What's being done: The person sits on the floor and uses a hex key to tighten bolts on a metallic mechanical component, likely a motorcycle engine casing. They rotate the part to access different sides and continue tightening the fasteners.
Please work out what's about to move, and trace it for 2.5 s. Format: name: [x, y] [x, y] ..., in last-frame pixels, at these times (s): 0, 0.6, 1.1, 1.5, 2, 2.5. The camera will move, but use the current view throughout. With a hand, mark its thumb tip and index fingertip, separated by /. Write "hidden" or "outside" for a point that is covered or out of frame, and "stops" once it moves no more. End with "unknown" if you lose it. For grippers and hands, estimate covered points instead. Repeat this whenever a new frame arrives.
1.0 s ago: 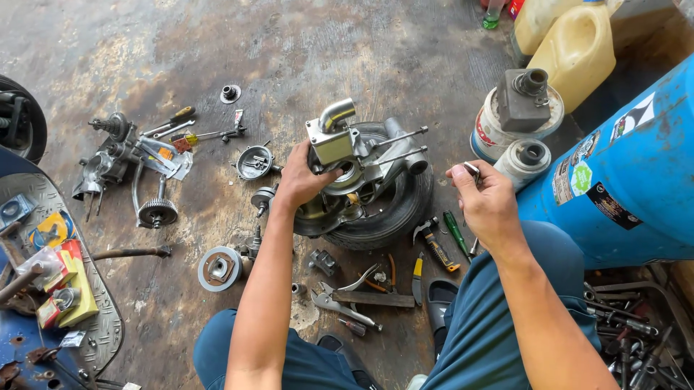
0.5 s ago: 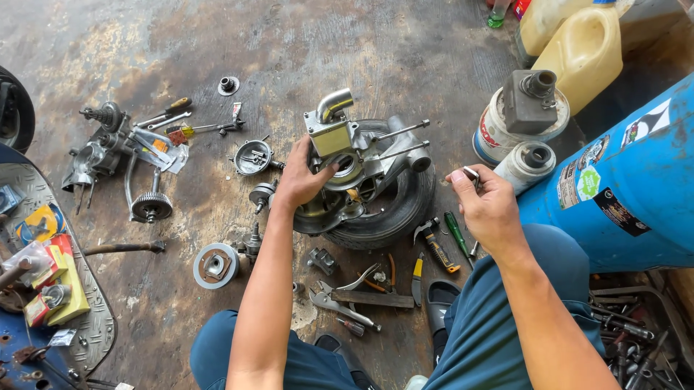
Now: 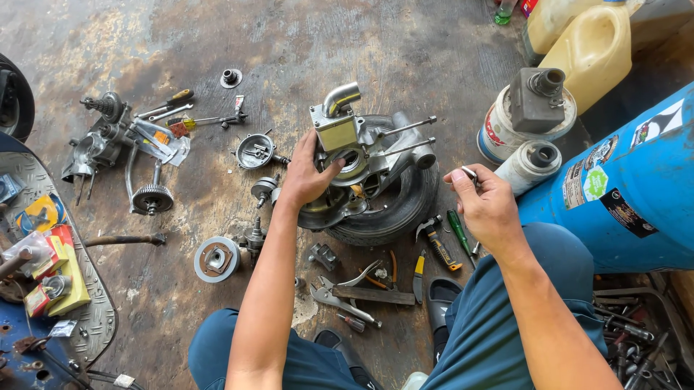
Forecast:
left hand: [346, 163]/[320, 129] [337, 162]/[309, 132] [245, 188]/[224, 163] [239, 188]/[230, 168] [254, 196]/[240, 177] [258, 225]/[253, 221]
right hand: [457, 173]/[448, 181] [431, 184]/[417, 173] [368, 208]/[378, 210] [371, 200]/[372, 214] [370, 204]/[369, 224] [356, 263]/[363, 267]

